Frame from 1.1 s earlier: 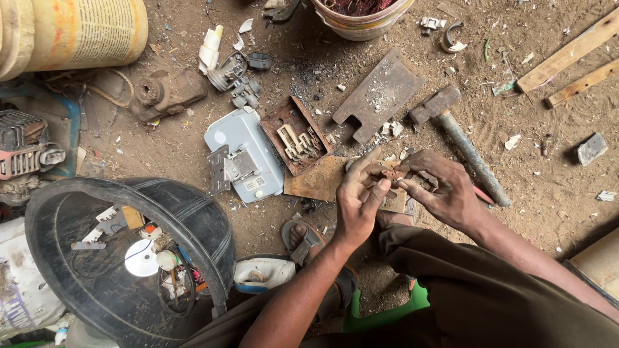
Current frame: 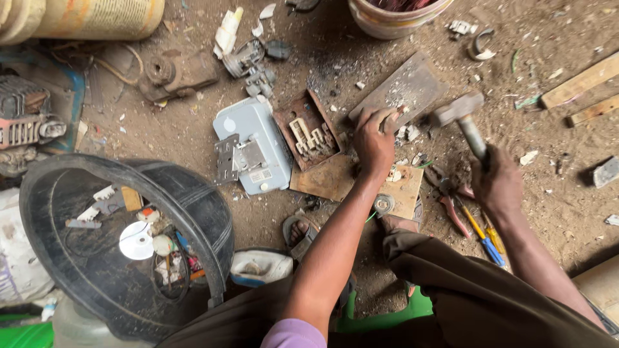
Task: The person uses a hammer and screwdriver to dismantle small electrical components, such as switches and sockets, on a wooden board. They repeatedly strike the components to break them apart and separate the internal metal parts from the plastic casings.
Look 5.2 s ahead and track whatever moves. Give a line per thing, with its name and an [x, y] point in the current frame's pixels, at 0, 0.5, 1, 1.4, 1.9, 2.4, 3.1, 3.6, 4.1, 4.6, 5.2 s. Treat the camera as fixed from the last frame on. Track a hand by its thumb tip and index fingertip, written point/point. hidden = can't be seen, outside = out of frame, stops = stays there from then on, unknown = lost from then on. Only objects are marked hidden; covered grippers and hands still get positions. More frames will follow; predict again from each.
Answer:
metal-handled hammer: [471, 133] [433, 124] [440, 128] [447, 126] [464, 123] [442, 138] [480, 123] [519, 162] stops
small brown electrical component: [396, 116] [388, 120] [388, 120] [388, 118] [392, 112] [390, 108] [387, 117] [415, 191] outside outside outside
left hand: [388, 121]/[391, 110] [388, 116]/[387, 112] [390, 118]/[384, 114] [391, 120]/[387, 111] [397, 118]/[387, 109] [363, 119]/[356, 102] [397, 118]/[390, 104] [420, 195]/[415, 178] outside outside outside
right hand: [473, 159]/[482, 157] [442, 147]/[445, 122] [451, 150]/[450, 125] [451, 149]/[458, 120] [472, 148]/[481, 125] [450, 163]/[456, 135] [486, 150]/[501, 131] [425, 192]/[423, 176] outside outside outside

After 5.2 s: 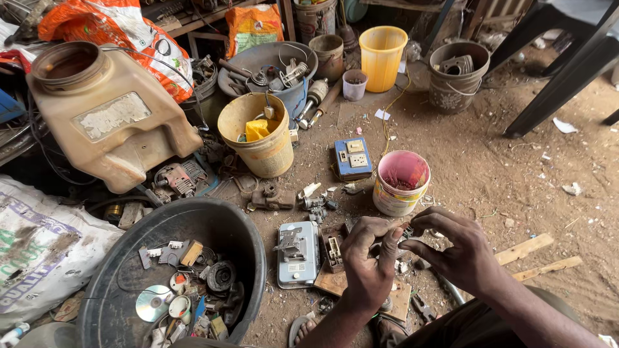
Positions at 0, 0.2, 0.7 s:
right hand: [407, 247]/[414, 228] [414, 241]/[417, 222] [421, 235]/[414, 216]

